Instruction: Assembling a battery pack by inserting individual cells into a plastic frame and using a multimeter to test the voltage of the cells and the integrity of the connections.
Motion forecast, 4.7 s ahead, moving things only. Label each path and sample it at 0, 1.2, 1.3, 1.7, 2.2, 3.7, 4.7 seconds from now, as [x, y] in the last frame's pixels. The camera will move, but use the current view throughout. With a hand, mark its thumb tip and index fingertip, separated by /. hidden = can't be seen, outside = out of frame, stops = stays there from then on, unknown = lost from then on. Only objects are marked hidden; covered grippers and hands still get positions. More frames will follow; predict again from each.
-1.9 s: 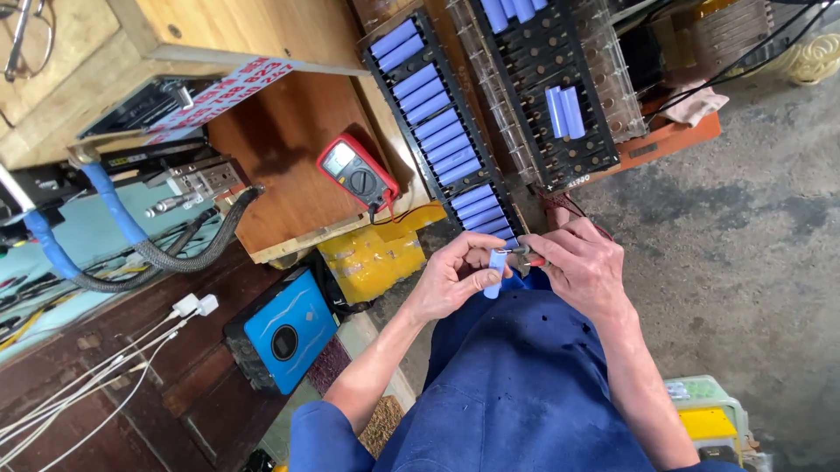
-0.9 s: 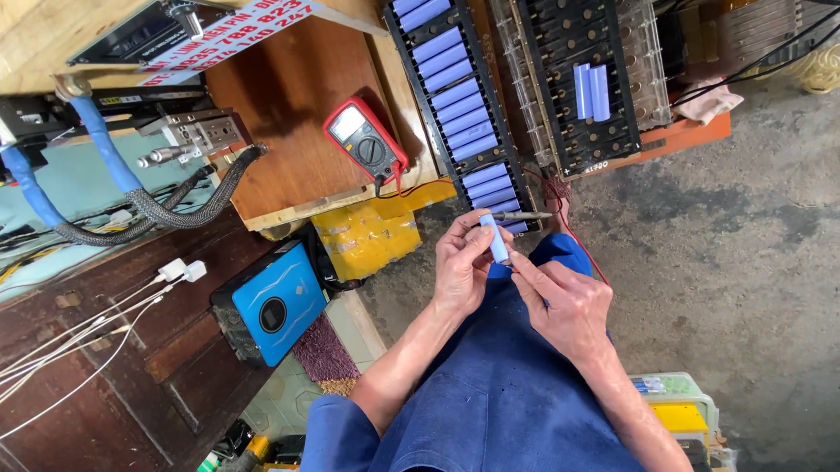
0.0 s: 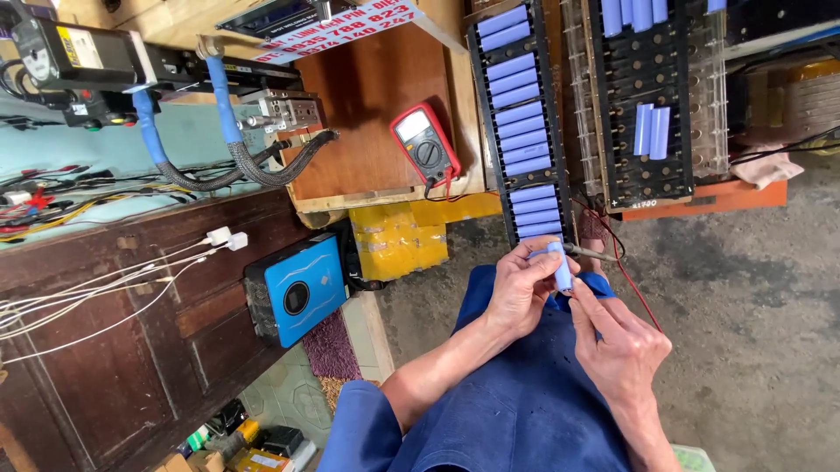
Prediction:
lavender battery cell: [559, 266] [555, 266] [553, 266] [549, 264] [533, 279] [512, 31] [516, 48]
red multimeter probe: [580, 302] [573, 299] [572, 299] [567, 296] [578, 301] [603, 263] [599, 270]
grey-black multimeter probe: [585, 252] [583, 255] [583, 255] [580, 253] [557, 252] [605, 244] [612, 254]
left hand: [559, 255]/[559, 245] [554, 254]/[555, 246] [552, 254]/[552, 247] [548, 254]/[547, 245] [537, 266]/[536, 250] [513, 42]/[524, 20] [519, 109]/[533, 44]
right hand: [580, 295]/[577, 281] [575, 292]/[571, 276] [573, 293]/[568, 275] [568, 292]/[563, 273] [551, 307]/[564, 273] [586, 255]/[580, 249] [581, 253]/[573, 249]

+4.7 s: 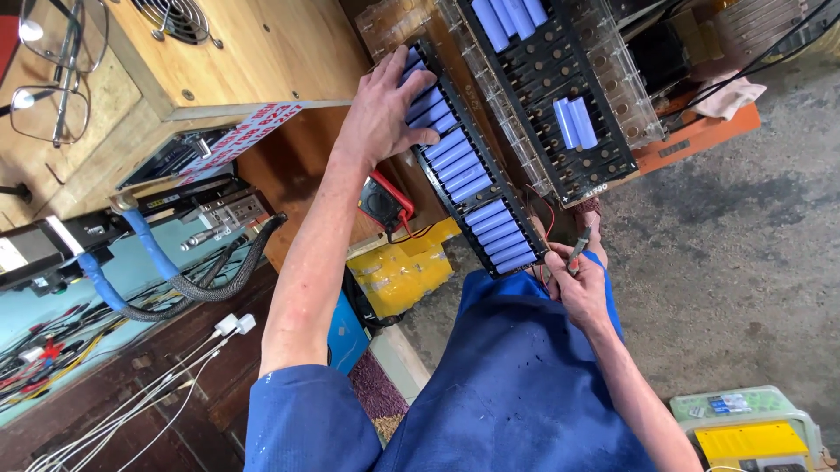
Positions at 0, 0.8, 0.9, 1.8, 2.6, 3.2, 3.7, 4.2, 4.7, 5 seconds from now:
lavender battery cell: hidden hidden hidden [425, 125] [507, 302] [507, 278] [517, 278] [526, 277] stops
red multimeter probe: [574, 265] [571, 263] [571, 263] [577, 276] [560, 293] [547, 311] hidden hidden hidden hidden
grey-black multimeter probe: [580, 245] [577, 243] [577, 243] [563, 259] [528, 271] [532, 257] [532, 260] stops
left hand: [440, 140]/[430, 79] [406, 145]/[450, 108] [401, 141]/[450, 103] [428, 132]/[437, 121] [512, 302]/[515, 271] [500, 272]/[497, 255] [512, 270]/[503, 255] [516, 272]/[510, 261] stops
right hand: [549, 254]/[544, 250] [550, 255]/[546, 246] [551, 255]/[545, 246] [573, 266]/[578, 234] [550, 274]/[538, 260] [536, 312]/[524, 291] [534, 311]/[524, 288] [543, 306]/[537, 282] stops

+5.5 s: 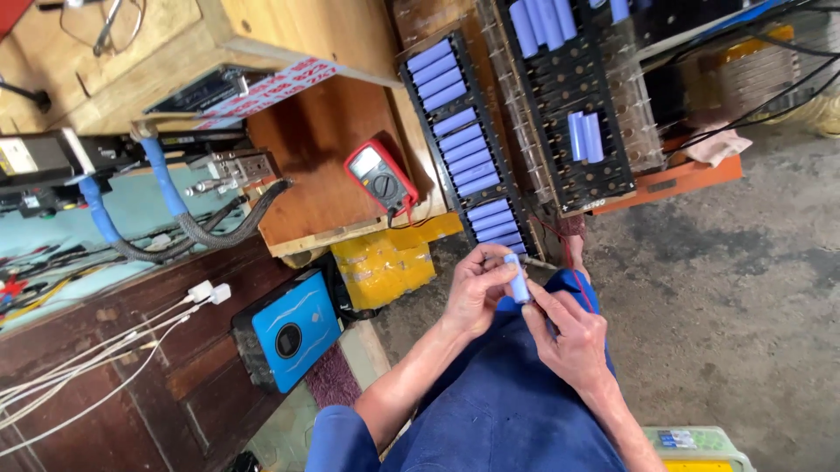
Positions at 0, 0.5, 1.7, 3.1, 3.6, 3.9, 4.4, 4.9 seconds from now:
lavender battery cell: [516, 278] [532, 190] [602, 26] stops
lavender battery cell: [592, 138] [592, 138] [591, 153] [448, 89] [450, 93] [449, 99] [449, 110] [449, 110]
red multimeter probe: hidden [569, 275] [599, 280] [556, 271] [557, 272] [557, 273] [557, 271] [564, 284]
grey-black multimeter probe: [535, 261] [553, 264] [598, 264] [568, 260] [567, 261] [567, 262] [567, 261] [565, 271]
left hand: [516, 269]/[510, 257] [537, 178]/[533, 160] [595, 171]/[607, 109] [424, 133]/[472, 105] [428, 133]/[470, 100] [424, 134]/[466, 95] [424, 154]/[479, 134] [442, 168]/[471, 144]
right hand: [531, 304]/[528, 281] [551, 277]/[553, 291] [582, 271]/[580, 273] [539, 265]/[536, 257] [539, 265]/[533, 259] [540, 265]/[535, 257] [539, 265]/[538, 256] [554, 279]/[573, 244]

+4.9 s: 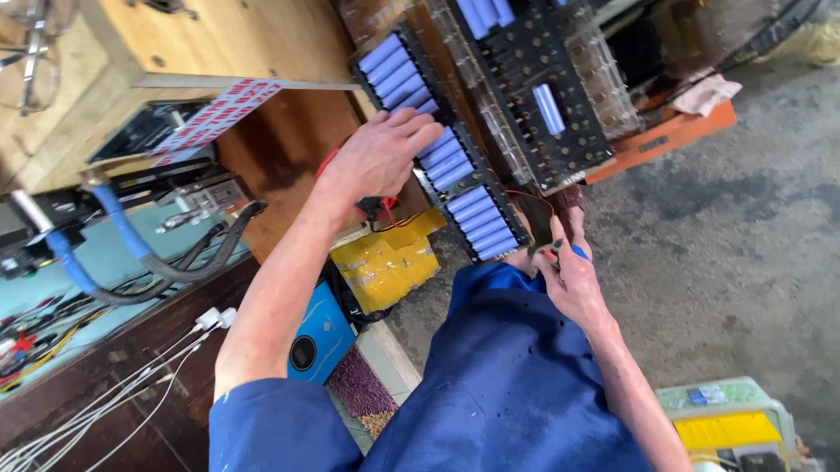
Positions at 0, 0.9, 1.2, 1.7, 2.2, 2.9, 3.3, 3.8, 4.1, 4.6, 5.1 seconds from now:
lavender battery cell: [427, 132] [495, 288] [496, 283] [503, 271] [503, 276] [499, 276] [499, 277] [492, 272] [428, 127] stops
red multimeter probe: [554, 262] [538, 271] [541, 267] [533, 301] hidden hidden hidden [529, 283] [559, 260] [551, 249] [550, 250]
grey-black multimeter probe: [553, 249] [518, 257] [524, 256] [521, 257] [516, 262] [513, 265] [514, 265] [520, 266] [563, 243] [560, 235] [559, 236]
left hand: [411, 164]/[434, 135] [502, 285]/[505, 255] [500, 276]/[498, 251] [503, 263]/[497, 245] [504, 268]/[499, 254] [500, 267]/[496, 253] [499, 268]/[495, 254] [500, 271]/[508, 240] [431, 131]/[446, 118] [395, 157]/[449, 115] [394, 139]/[442, 121]
right hand: [543, 259]/[557, 221] [526, 260]/[525, 245] [517, 267]/[531, 223] [529, 297]/[521, 287] [536, 292]/[525, 282] [531, 291]/[523, 280] [527, 294]/[519, 281] [510, 282]/[511, 291] [548, 255]/[541, 263] [533, 244]/[527, 241] [532, 245]/[527, 240]

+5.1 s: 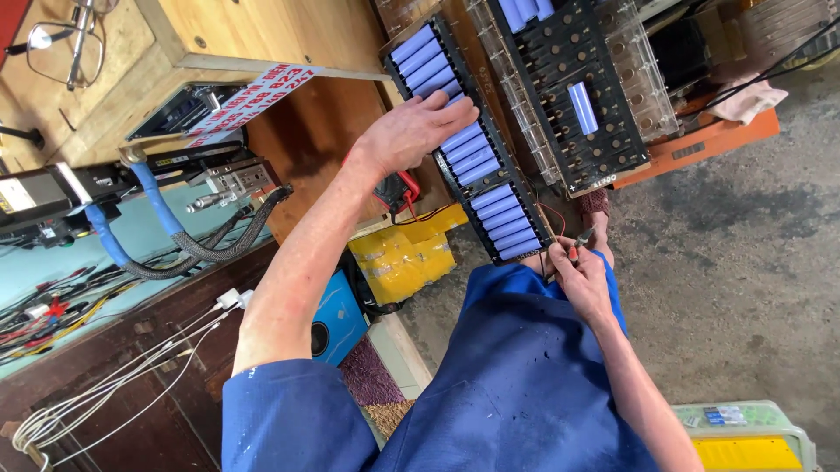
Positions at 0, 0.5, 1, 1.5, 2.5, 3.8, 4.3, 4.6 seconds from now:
lavender battery cell: hidden hidden hidden hidden [509, 252] [526, 290] [523, 281] [525, 272]
red multimeter probe: [572, 253] [573, 252] [572, 251] [573, 251] [566, 268] [562, 280] [567, 270] hidden
grey-black multimeter probe: [583, 239] [584, 235] [582, 237] [581, 237] [545, 246] [540, 260] [548, 256] [541, 253]
left hand: [420, 130]/[471, 114] [415, 151]/[480, 110] [423, 157]/[491, 120] [431, 158]/[489, 122] [507, 247]/[512, 222] [526, 280]/[525, 258] [523, 268]/[520, 253] [524, 257]/[519, 244]
right hand: [554, 246]/[549, 241] [557, 246]/[551, 243] [557, 247]/[553, 243] [555, 247]/[554, 244] [557, 254]/[555, 237] [552, 263]/[543, 246] [537, 267]/[560, 225] [548, 302]/[538, 280]

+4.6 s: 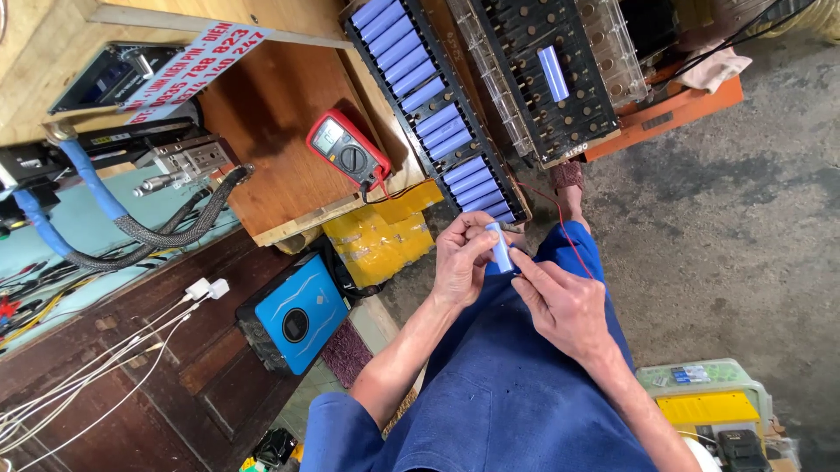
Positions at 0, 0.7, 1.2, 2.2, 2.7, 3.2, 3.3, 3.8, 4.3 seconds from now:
lavender battery cell: [499, 248] [503, 246] [503, 246] [437, 108] [432, 110] stops
lavender battery cell: hidden hidden hidden hidden hidden hidden hidden [444, 127] [496, 257]
red multimeter probe: hidden hidden hidden [553, 235] [545, 229] [561, 232] [555, 237] [556, 247] [536, 252]
grey-black multimeter probe: [514, 228] [510, 233] [511, 232] [562, 228] [563, 220] [563, 220] [562, 217] [540, 220] [514, 230]
left hand: [498, 233]/[493, 220] [499, 233]/[494, 225] [498, 232]/[494, 224] [435, 117]/[454, 101] [396, 129]/[450, 98] [397, 140]/[458, 109] [399, 139]/[458, 109] [437, 150]/[452, 129] [500, 252]/[500, 219]
right hand: [523, 277]/[512, 255] [527, 270]/[522, 249] [526, 269]/[520, 248] [536, 237]/[531, 245] [523, 224]/[520, 225] [543, 222]/[549, 195] [544, 226]/[550, 199] [538, 231]/[541, 220] [523, 235]/[517, 216]

